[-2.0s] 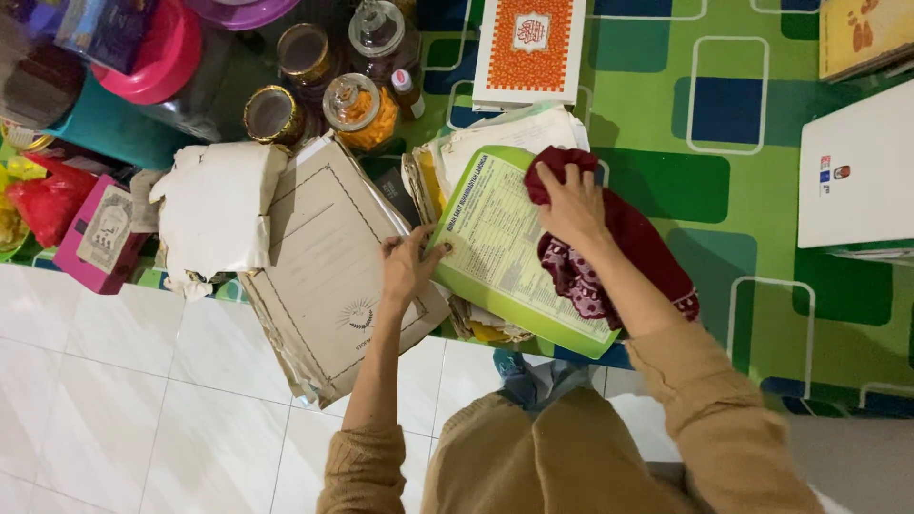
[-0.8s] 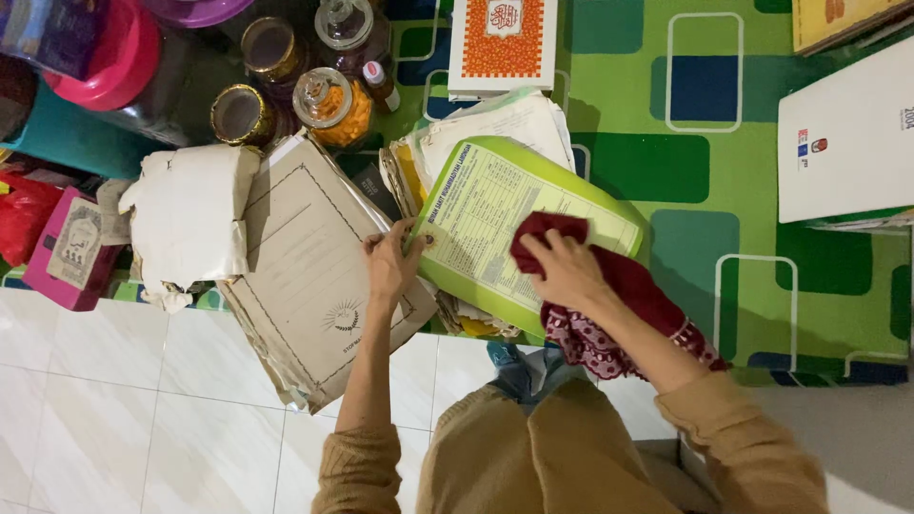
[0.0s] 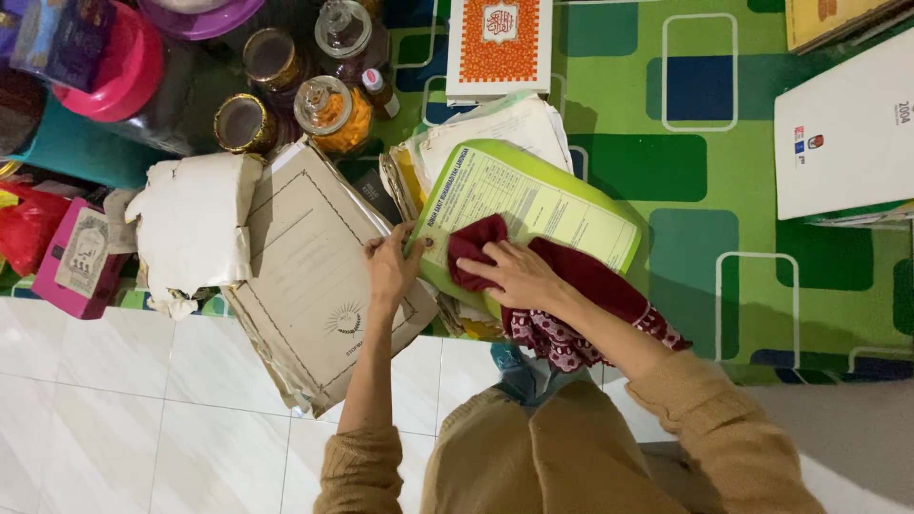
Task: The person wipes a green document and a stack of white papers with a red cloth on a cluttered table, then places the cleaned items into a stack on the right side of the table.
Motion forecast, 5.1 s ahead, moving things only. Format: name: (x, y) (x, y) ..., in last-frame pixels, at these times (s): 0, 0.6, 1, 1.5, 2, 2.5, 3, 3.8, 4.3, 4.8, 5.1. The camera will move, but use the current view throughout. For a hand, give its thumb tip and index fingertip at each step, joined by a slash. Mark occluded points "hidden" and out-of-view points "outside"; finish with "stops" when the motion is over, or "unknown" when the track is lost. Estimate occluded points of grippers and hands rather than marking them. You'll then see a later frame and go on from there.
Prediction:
dark red patterned cloth: (560, 293) (618, 283) (642, 276) stops
green printed document booklet: (523, 231) (508, 242) (515, 241) (517, 224) (511, 194) (496, 141) (506, 150) (513, 172) (521, 175) stops
left hand: (425, 244)/(417, 227) (424, 245)/(417, 227) (444, 241)/(426, 222) (445, 236)/(439, 212) (434, 214)/(420, 177) (388, 177)/(333, 126) (390, 157)/(345, 117) (430, 170)/(375, 110) (439, 155)/(421, 127) (441, 162)/(425, 143) (438, 156)/(425, 143)
right hand: (488, 284)/(460, 262) (587, 214)/(592, 178) (629, 211)/(641, 175) (610, 191)/(607, 158) (581, 152)/(584, 148) (600, 130)/(604, 136) (587, 141)/(608, 123) (590, 75)/(589, 66) (588, 89)/(600, 76) (600, 80)/(603, 90) (595, 91)/(599, 91)

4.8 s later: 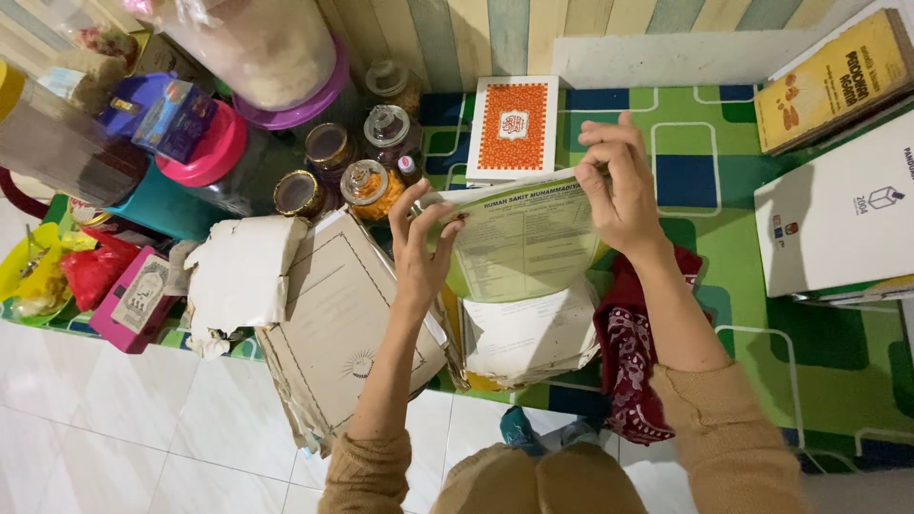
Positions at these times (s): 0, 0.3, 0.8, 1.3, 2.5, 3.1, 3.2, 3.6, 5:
green printed document booklet: (523, 236) (523, 235) (512, 215) (542, 205) (716, 116) (763, 151) (789, 147) (801, 176) (855, 215)
left hand: (460, 220)/(448, 203) (458, 216)/(449, 204) (453, 211)/(403, 168) (486, 257)/(487, 253) (767, 190)/(746, 187) (844, 253)/(825, 195) (843, 260)/(837, 207) (789, 275)/(794, 249) (700, 278)/(710, 262)
right hand: (582, 163)/(586, 171) (580, 171)/(584, 172) (595, 204)/(597, 188) (639, 191)/(642, 174) (703, 217)/(755, 168) (796, 240)/(837, 204) (807, 245)/(839, 215) (809, 271)/(839, 249) (762, 283)/(764, 278)

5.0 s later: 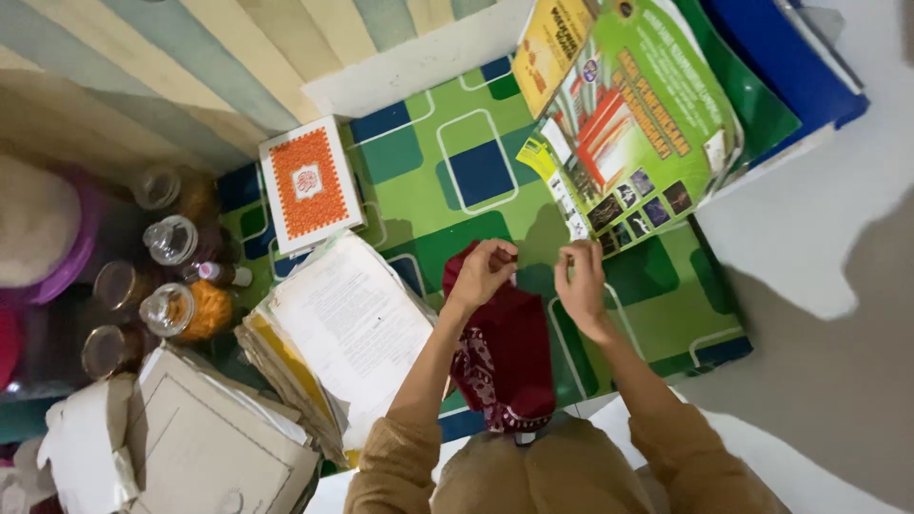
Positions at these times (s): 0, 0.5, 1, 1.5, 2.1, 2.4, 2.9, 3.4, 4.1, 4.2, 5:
dark red patterned cloth: (500, 343) (492, 336) (495, 335) (484, 336) (470, 338) (471, 327) (449, 311) (429, 334) (388, 353) (400, 354) (400, 354)
stack of worn white typed papers: (357, 328) (357, 328) (357, 328) (357, 338) (347, 340) (350, 341) (357, 336) (376, 328) (357, 336) (359, 336) (366, 326)
left hand: (515, 269)/(517, 251) (403, 297)/(398, 281) (329, 350)/(304, 341) (322, 346)/(293, 337) (318, 354)/(291, 330) (319, 358)/(312, 330) (324, 356)/(295, 330) (346, 341)/(317, 328) (349, 353)/(333, 317) (345, 352)/(325, 319) (344, 355)/(314, 334)
right hand: (563, 254)/(561, 251) (444, 316)/(458, 264) (461, 310)/(452, 295) (438, 321)/(438, 300) (447, 292)/(437, 291) (457, 273)/(449, 284) (445, 253)/(441, 261) (436, 248)/(432, 254) (412, 284)/(388, 261) (392, 289)/(377, 267) (407, 286)/(412, 263)

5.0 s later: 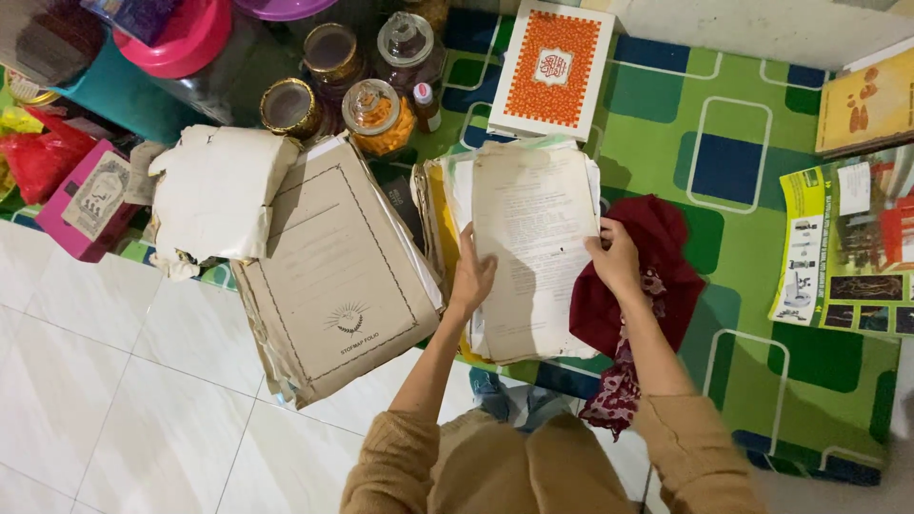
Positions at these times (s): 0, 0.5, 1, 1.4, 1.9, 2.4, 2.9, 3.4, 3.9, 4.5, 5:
dark red patterned cloth: (634, 300) (634, 300) (634, 300) (634, 300) (634, 300) (634, 300) (634, 300) (634, 300) (634, 300) (644, 306) (587, 248)
stack of worn white typed papers: (534, 251) (549, 216) (554, 170) (544, 168) (535, 178) (544, 196) (543, 250) (541, 232) (525, 226) (518, 245) (516, 251)
left hand: (492, 264)/(477, 226) (494, 230)/(483, 201) (476, 194)/(456, 162) (476, 201)/(456, 170) (477, 203)/(461, 174) (484, 223)/(469, 194) (495, 252)/(486, 226) (489, 236)/(483, 205) (473, 226)/(472, 209) (475, 239)/(471, 218) (481, 237)/(463, 205)
right hand: (585, 239)/(598, 220) (604, 211)/(610, 211) (624, 186)/(619, 211) (612, 192)/(621, 170) (600, 208)/(603, 191) (607, 230)/(609, 230) (595, 264)/(598, 265) (603, 264)/(596, 257) (592, 276)/(621, 236) (632, 268)/(635, 249) (566, 254)/(558, 238)

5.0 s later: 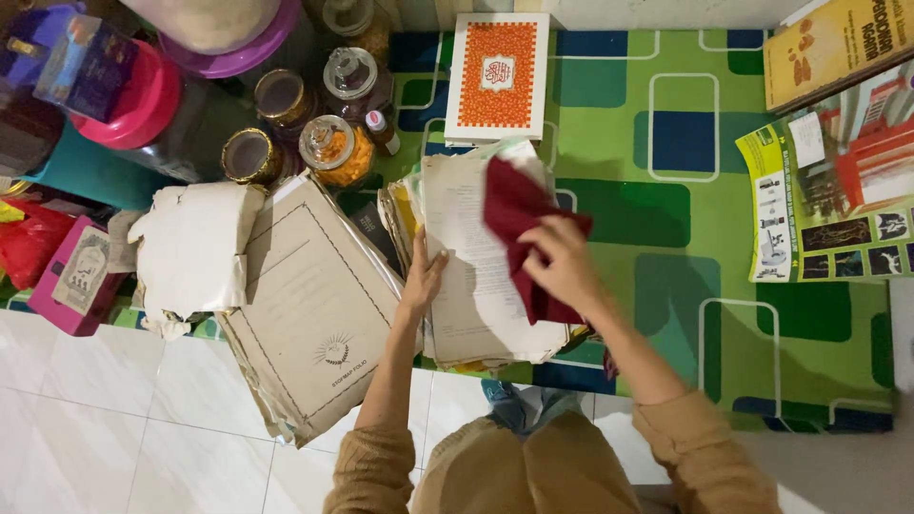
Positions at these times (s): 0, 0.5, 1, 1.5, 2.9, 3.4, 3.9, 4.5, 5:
dark red patterned cloth: (537, 246) (512, 249) (524, 222) (526, 276) (618, 218) (622, 234) (604, 269) (656, 322) (656, 322)
stack of worn white typed papers: (486, 257) (488, 260) (491, 262) (491, 256) (500, 257) (493, 242) (507, 251) (509, 252) (538, 245)
left hand: (448, 249)/(427, 221) (441, 256)/(426, 220) (440, 259)/(431, 223) (436, 243)/(435, 221) (453, 257)/(444, 224) (447, 253)/(435, 228) (456, 258)/(443, 231) (470, 260)/(455, 234) (493, 247)/(482, 227)
right hand: (531, 252)/(519, 238) (477, 255)/(452, 238) (504, 228)/(480, 200) (502, 316)/(466, 292) (648, 217)/(663, 190) (633, 201)/(634, 195) (579, 226)/(568, 227) (570, 238)/(569, 207) (590, 220)/(599, 211)

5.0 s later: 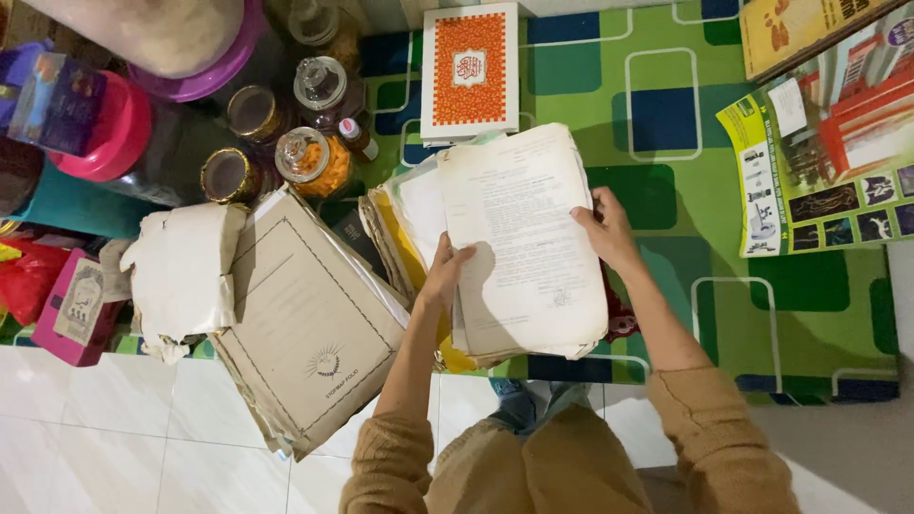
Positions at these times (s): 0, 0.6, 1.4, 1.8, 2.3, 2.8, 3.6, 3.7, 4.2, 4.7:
stack of worn white typed papers: (523, 240) (556, 230) (533, 241) (515, 250) (521, 242) (568, 198) (845, 110) (862, 112) (864, 147) (868, 141)
left hand: (477, 246)/(465, 226) (490, 239)/(473, 215) (479, 226)/(470, 227) (448, 230)/(456, 236) (485, 225)/(475, 214) (525, 200)/(508, 163) (637, 175)/(632, 141) (638, 193)/(637, 163) (673, 238)/(672, 217) (724, 253)/(701, 228)
right hand: (573, 210)/(582, 200) (621, 205)/(627, 200) (590, 213)/(594, 208) (567, 220)/(571, 214) (567, 222)/(587, 196) (617, 195)/(651, 158) (867, 177)/outside (883, 181)/outside (860, 204)/(894, 206) (898, 207)/outside

